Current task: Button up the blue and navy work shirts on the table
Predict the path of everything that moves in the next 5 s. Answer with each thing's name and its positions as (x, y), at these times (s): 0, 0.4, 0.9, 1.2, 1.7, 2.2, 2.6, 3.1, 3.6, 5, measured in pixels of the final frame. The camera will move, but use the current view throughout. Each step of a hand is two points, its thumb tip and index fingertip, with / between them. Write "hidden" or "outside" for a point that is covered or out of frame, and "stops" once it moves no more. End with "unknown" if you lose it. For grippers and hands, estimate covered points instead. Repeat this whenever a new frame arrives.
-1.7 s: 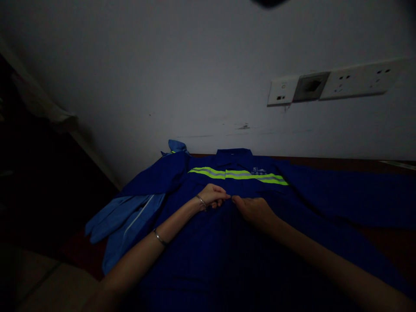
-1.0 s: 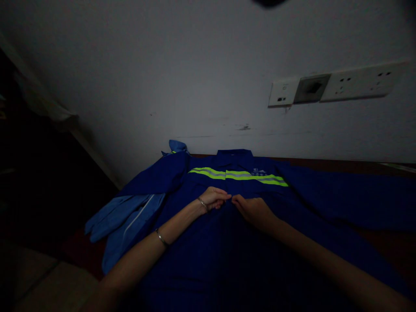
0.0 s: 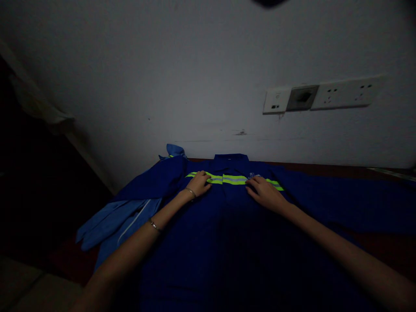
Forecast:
navy work shirt with reflective stripe: (228, 236) (227, 229) (226, 217) (226, 214) (227, 213) (230, 225) (229, 236) (227, 223) (226, 212) (226, 213)
left hand: (212, 186)/(212, 179) (222, 195)/(222, 184) (221, 180)/(221, 173) (221, 177)/(221, 170) (220, 201)/(217, 202) (216, 256)/(221, 250) (215, 251)/(221, 251) (213, 206)/(214, 192) (212, 195)/(214, 188) (224, 192)/(221, 194)
right hand: (246, 189)/(245, 185) (235, 197)/(236, 183) (233, 182)/(234, 172) (233, 177)/(234, 169) (239, 190)/(237, 191) (260, 264)/(248, 249) (254, 283)/(242, 276) (237, 217)/(235, 197) (234, 200)/(234, 191) (227, 197)/(226, 197)

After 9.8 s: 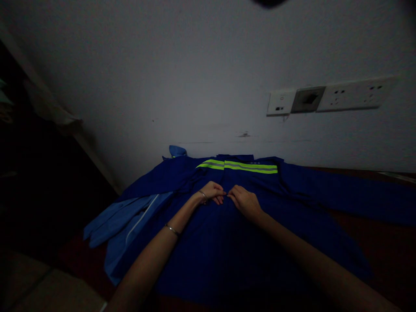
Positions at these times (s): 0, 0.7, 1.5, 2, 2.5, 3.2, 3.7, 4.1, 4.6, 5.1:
left hand: (231, 194)/(223, 195) (231, 194)/(222, 190) (226, 207)/(217, 210) (228, 224)/(218, 225) (226, 225)/(218, 227) (225, 224)/(220, 226) (225, 221)/(217, 223) (225, 219)/(218, 220) (227, 217)/(222, 219) (221, 225)/(217, 227)
right hand: (230, 195)/(230, 196) (236, 187)/(235, 190) (233, 190)/(232, 191) (233, 238)/(230, 237) (231, 233)/(230, 234) (231, 233)/(229, 234) (233, 232)/(229, 231) (231, 228)/(228, 226) (231, 222)/(230, 222) (230, 224)/(231, 225)

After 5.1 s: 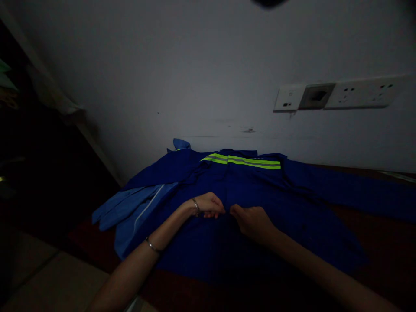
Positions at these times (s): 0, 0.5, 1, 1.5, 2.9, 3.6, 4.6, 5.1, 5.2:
navy work shirt with reflective stripe: (232, 209) (232, 209) (232, 209) (231, 209) (237, 202) (237, 203) (240, 198) stops
left hand: (225, 213)/(221, 215) (225, 212)/(225, 213) (225, 209)/(220, 210) (226, 203)/(222, 203) (239, 179)/(237, 180) (242, 179)/(239, 180) (250, 180)/(246, 183) (251, 181)/(248, 187) (251, 180)/(246, 188)
right hand: (234, 213)/(234, 215) (239, 218)/(233, 216) (234, 211)/(232, 208) (230, 235)/(230, 225) (252, 192)/(246, 189) (252, 203)/(249, 204) (259, 181)/(254, 181) (252, 186)/(253, 188) (253, 185)/(254, 188)

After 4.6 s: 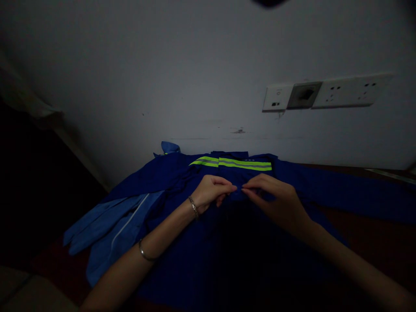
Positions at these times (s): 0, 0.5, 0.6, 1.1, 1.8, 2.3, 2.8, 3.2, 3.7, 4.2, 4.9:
left hand: (239, 189)/(234, 191) (239, 191)/(237, 197) (239, 190)/(235, 198) (243, 201)/(237, 201) (245, 204)/(235, 209) (233, 192)/(220, 197) (232, 193)/(219, 196) (229, 194)/(220, 197) (230, 194)/(222, 192) (231, 196)/(214, 201) (231, 199)/(214, 202)
right hand: (248, 191)/(242, 190) (241, 196)/(242, 198) (242, 195)/(243, 198) (243, 194)/(242, 198) (243, 194)/(243, 198) (232, 184)/(233, 186) (232, 184)/(233, 186) (230, 186)/(230, 189) (230, 187)/(231, 190) (230, 192)/(230, 193) (228, 192)/(228, 194)

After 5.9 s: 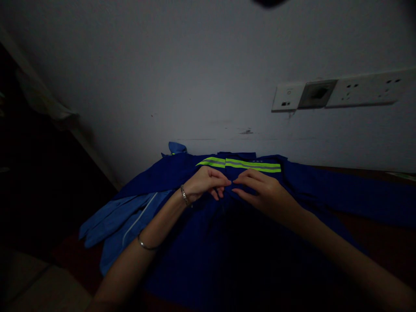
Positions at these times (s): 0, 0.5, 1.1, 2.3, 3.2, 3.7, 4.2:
right hand: (237, 192)/(233, 186) (242, 181)/(238, 183) (241, 182)/(238, 186) (241, 186)/(237, 189) (246, 186)/(234, 180) (249, 183)/(234, 184) (239, 188)/(237, 183)

